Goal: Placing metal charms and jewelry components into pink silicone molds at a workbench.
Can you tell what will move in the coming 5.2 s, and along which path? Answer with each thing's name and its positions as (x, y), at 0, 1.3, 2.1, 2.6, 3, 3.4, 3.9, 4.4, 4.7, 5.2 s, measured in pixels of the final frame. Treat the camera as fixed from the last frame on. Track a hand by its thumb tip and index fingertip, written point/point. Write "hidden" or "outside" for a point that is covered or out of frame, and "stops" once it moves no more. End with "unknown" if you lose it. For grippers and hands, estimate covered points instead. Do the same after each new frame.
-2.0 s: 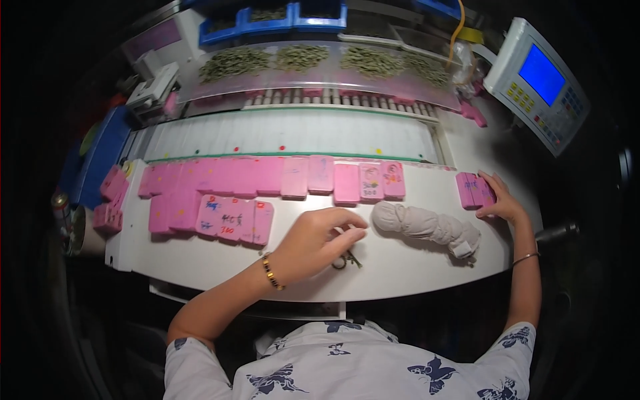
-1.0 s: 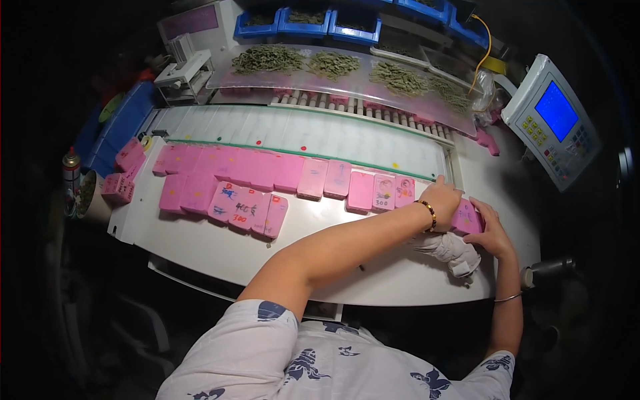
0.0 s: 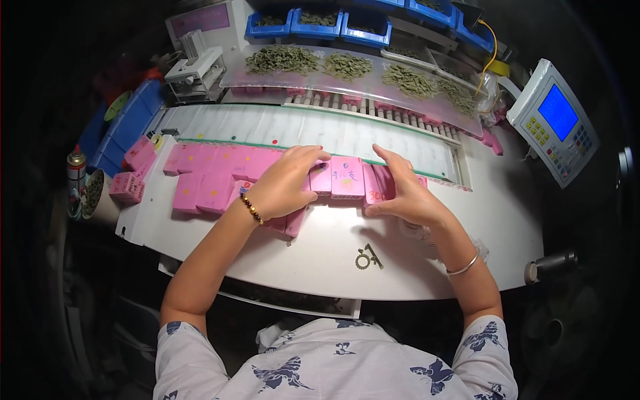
pink silicone mold marked 300, yellow cavity: (376, 185) (417, 227) (404, 230) (407, 221) (405, 232) (425, 213) (401, 214) (388, 227) (379, 203) (354, 215)
pink mold insert with blue round plug: hidden hidden hidden hidden hidden (374, 197) (312, 167) stops
round bronze-colored pendant: hidden hidden hidden hidden hidden (427, 213) (398, 216) (374, 198) (359, 188) (357, 193)
thin dark rubber band: hidden (415, 224) (399, 219) hidden hidden hidden hidden hidden hidden hidden
left hand: (313, 195)/(328, 160) (387, 238)/(379, 214) (392, 236)/(390, 242) (371, 213)/(385, 236) (391, 232)/(400, 246) (358, 201)/(356, 215) (368, 223)/(357, 178) (379, 259)/(389, 201) (356, 194)/(361, 166) (336, 168)/(362, 178)
right hand: (371, 212)/(378, 147) (420, 228)/(420, 193) (398, 234)/(391, 201) (424, 221)/(409, 186) (391, 246)/(401, 197) (447, 197)/(427, 180) (412, 221)/(409, 183) (381, 262)/(391, 196) (397, 226)/(418, 179) (372, 244)/(380, 217)

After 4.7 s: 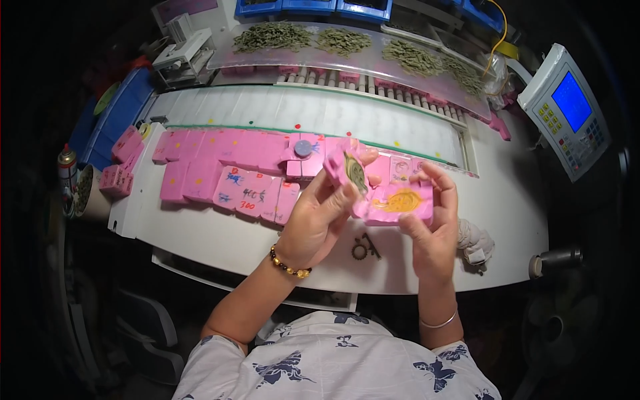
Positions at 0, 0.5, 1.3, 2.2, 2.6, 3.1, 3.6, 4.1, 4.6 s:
pink silicone mold marked 300, yellow cavity: (378, 192) (349, 205) (355, 217) (358, 192) (335, 205) (371, 232) (375, 253) (341, 238) (326, 241)
round bronze-colored pendant: (355, 174) (352, 180) (353, 199) (367, 182) (404, 165) (399, 197) (399, 198) (402, 198) (357, 189)
left hand: (351, 182)/(358, 149) (328, 152)/(359, 163) (343, 172)/(356, 185) (336, 157)/(359, 166) (292, 142)/(332, 159) (365, 194)/(372, 185) (368, 213)/(366, 210) (352, 196)/(349, 214) (342, 203)/(347, 212)
right hand: (397, 218)/(422, 166) (369, 238)/(378, 209) (376, 202)/(381, 194) (350, 194)/(362, 188) (395, 178)/(399, 171) (399, 205)/(403, 203) (386, 211)/(391, 201) (396, 200)/(399, 191) (371, 209)/(366, 183)

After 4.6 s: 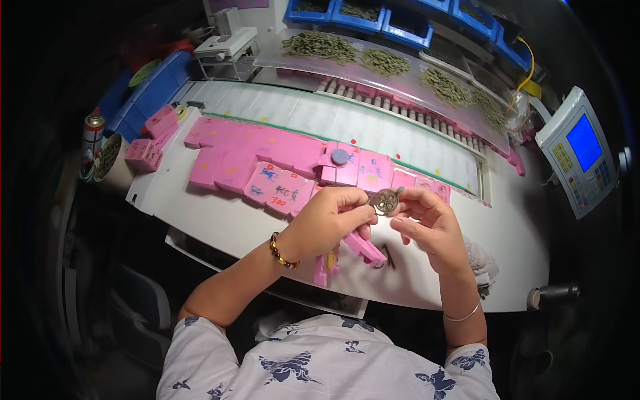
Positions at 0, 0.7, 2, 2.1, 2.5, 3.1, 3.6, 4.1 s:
pink silicone mold marked 300, yellow cavity: (350, 246) (172, 81) (377, 224) (376, 228) (369, 240) (344, 200) (284, 186) (285, 207)
tied gray cloth powder pouch: (478, 262) (478, 262) (446, 246) (460, 229) (415, 236) (426, 229) (442, 212) (442, 212)
pink mold insert with blue round plug: (339, 158) (339, 158) (339, 158) (339, 158) (339, 158) (339, 158) (339, 158) (349, 182)
left hand: (371, 213)/(373, 222) (153, 78)/(172, 66) (368, 168)/(398, 199) (369, 173)/(398, 203) (364, 166)/(391, 203) (303, 149)/(359, 163) (238, 142)/(285, 139) (245, 155)/(299, 162)
right hand: (396, 221)/(394, 198) (412, 217)/(409, 196) (442, 252)/(434, 226) (452, 241)/(450, 210) (412, 238)/(389, 209) (418, 246)/(410, 215) (411, 202)/(395, 164) (355, 190)/(358, 183)

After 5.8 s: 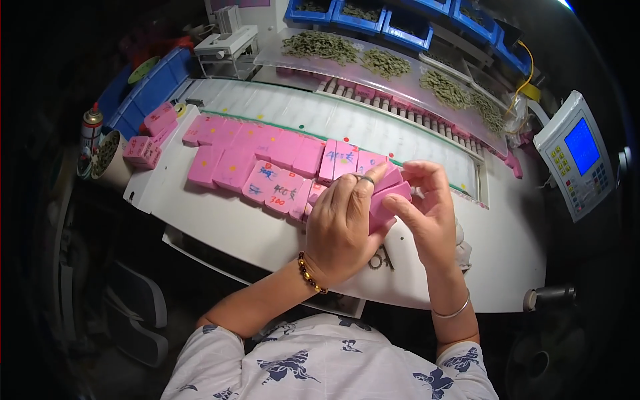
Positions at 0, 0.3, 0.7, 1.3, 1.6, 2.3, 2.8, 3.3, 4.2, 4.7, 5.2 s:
pink silicone mold marked 300, yellow cavity: (386, 196) (392, 208) (390, 219) (409, 243) (403, 243) (402, 235) (378, 251) (369, 274) (374, 259) (379, 283) (377, 268)
pink mold insert with blue round plug: hidden hidden hidden hidden hidden hidden (379, 225) (387, 248) (385, 234) (385, 256) (387, 251)
left hand: (384, 216)/(377, 165) (390, 226)/(382, 183) (384, 229)/(381, 211) (401, 246)/(397, 230) (392, 245)/(382, 235) (381, 273)/(364, 239) (359, 239)/(363, 233) (366, 238)/(377, 245) (373, 234)/(377, 220) (371, 245)/(378, 229) (368, 237)/(374, 222)
right hand: (393, 195)/(395, 182) (389, 212)/(395, 206) (388, 215)/(409, 213) (407, 243)/(413, 226) (407, 247)/(410, 220) (420, 239)/(417, 219) (414, 238)/(417, 209) (408, 241)/(395, 220) (400, 251)/(400, 237) (399, 286)/(401, 271) (412, 275)/(411, 260)

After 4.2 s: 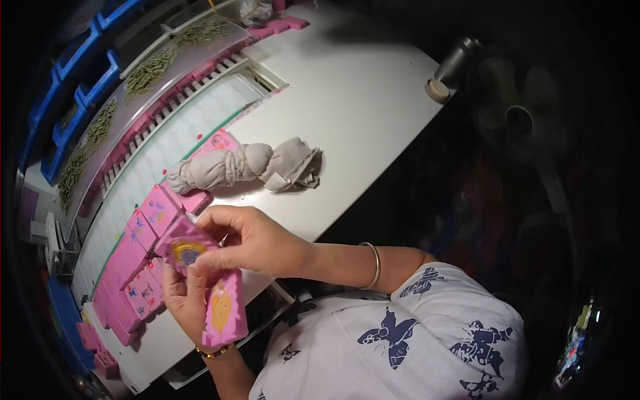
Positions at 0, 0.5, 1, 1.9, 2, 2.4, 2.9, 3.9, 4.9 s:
pink silicone mold marked 300, yellow cavity: (207, 280) (238, 288) (234, 274) (236, 250) (225, 250) (181, 268) (159, 280) (177, 330) (81, 264)
pink mold insert with blue round plug: (189, 256) (206, 272) (213, 257) hidden hidden hidden hidden hidden hidden
thin dark rubber band: hidden hidden hidden hidden hidden (187, 246) (182, 238) (221, 277) hidden
left hand: (188, 263)/(186, 245) (192, 275)/(190, 253) (196, 263)/(194, 242) (201, 252)/(208, 235) (220, 251)/(215, 236) (210, 252)/(198, 230) (210, 265)/(192, 223) (223, 331)/(206, 281) (91, 254)/(87, 261)
right hand: (201, 261)/(195, 246) (232, 285)/(226, 269) (234, 262)/(227, 246) (232, 245)/(234, 227) (239, 249)/(242, 230) (241, 255)/(230, 232) (236, 233)/(216, 219) (242, 282)/(219, 256) (226, 226)/(211, 205)

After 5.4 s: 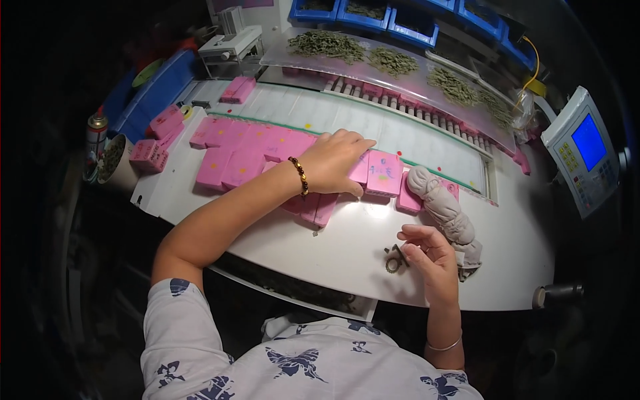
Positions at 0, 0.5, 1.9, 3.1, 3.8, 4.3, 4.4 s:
pink silicone mold with blue writing, green cavity: (383, 173) (413, 181) (408, 255) (439, 254) (441, 231) (415, 243) (421, 241)
left hand: (360, 195)/(371, 143) (398, 211)/(423, 161) (389, 286)/(409, 222) (423, 248)/(431, 259) (313, 198)/(300, 196) (407, 275)/(421, 200) (411, 276)/(421, 201)
right hand: (407, 246)/(406, 227) (424, 239)/(415, 219) (399, 287)/(418, 229) (417, 277)/(440, 214) (476, 228)/(447, 204) (390, 270)/(430, 212) (407, 271)/(445, 211)

